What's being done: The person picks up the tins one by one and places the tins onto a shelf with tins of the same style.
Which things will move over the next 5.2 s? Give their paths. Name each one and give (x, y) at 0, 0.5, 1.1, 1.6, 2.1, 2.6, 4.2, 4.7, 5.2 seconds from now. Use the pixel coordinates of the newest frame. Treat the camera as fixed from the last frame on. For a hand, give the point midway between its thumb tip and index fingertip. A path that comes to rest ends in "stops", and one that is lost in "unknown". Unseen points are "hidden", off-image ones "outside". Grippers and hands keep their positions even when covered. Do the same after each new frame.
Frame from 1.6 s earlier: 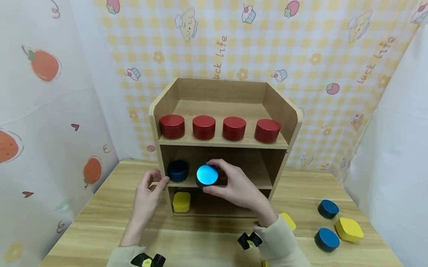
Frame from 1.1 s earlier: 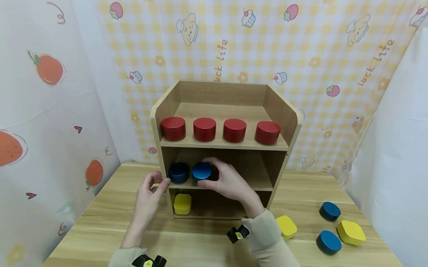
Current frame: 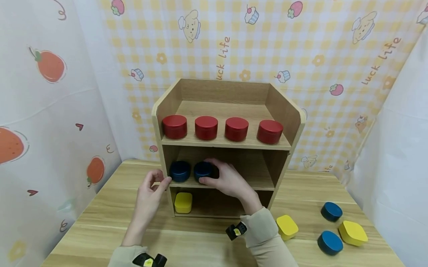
round blue tin: (330, 243) (330, 243) (330, 243) (330, 243) (330, 243) (330, 243) (332, 240) (330, 234) (322, 226)
right hand: (199, 171) (198, 169) (206, 172) (238, 197) (272, 208) (301, 217) (330, 241) (327, 235) (317, 228)

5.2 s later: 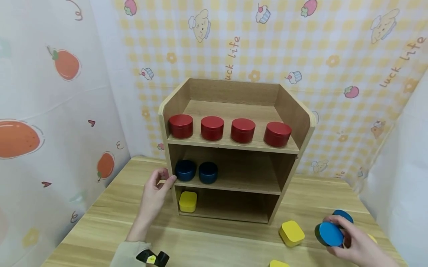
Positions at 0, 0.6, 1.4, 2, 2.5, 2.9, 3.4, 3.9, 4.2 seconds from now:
round blue tin: (329, 234) (307, 226) (261, 197) (237, 179) (233, 174) stops
right hand: (325, 236) (302, 228) (254, 198) (231, 179) (228, 173) (227, 173) (227, 174) (227, 172) (233, 177)

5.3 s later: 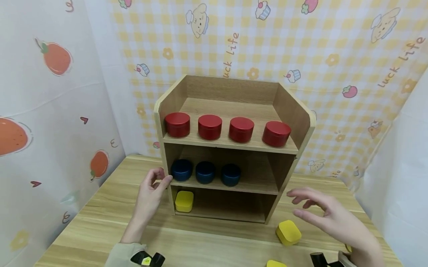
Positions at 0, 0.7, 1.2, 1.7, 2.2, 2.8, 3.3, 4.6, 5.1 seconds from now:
round blue tin: (337, 221) (337, 221) (337, 221) (337, 219) (338, 219) (334, 207) (322, 197) (298, 199) (288, 202)
right hand: (292, 206) (320, 202) (343, 210) (341, 216) (337, 218) (330, 205) (316, 196) (291, 202) (282, 204)

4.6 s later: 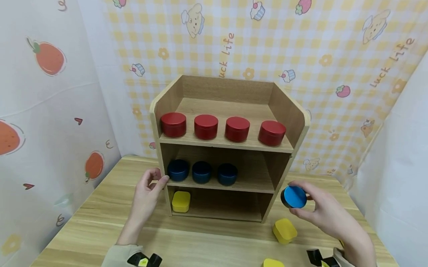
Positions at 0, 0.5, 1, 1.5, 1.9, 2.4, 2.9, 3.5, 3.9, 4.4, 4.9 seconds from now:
round blue tin: (294, 197) (284, 200) (281, 199) (266, 188) (257, 178) stops
right hand: (287, 200) (278, 202) (273, 201) (259, 190) (251, 177) (252, 175) (254, 172) (263, 192) (265, 222) (256, 254) outside

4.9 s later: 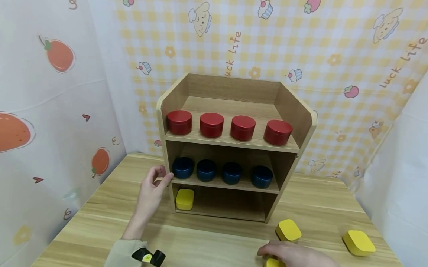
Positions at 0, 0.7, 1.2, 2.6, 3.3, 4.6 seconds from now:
square yellow tin: (274, 263) (267, 261) (256, 260) (222, 205) (209, 201) (207, 199)
right hand: outside outside (247, 266) (214, 207) (202, 201) (199, 201)

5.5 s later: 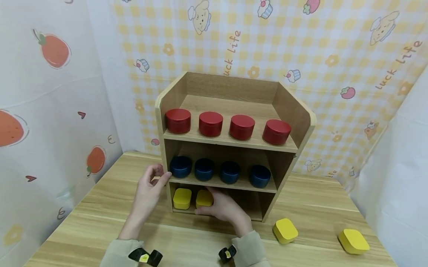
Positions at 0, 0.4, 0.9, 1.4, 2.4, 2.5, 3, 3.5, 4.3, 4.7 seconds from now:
square yellow tin: (285, 231) (285, 231) (285, 231) (285, 231) (285, 231) (285, 231) (286, 232) (286, 234) (281, 240) (276, 241)
right hand: (195, 196) (197, 197) (212, 213) (242, 230) (279, 229) (280, 229) (282, 232) (281, 237) (275, 241) (268, 242)

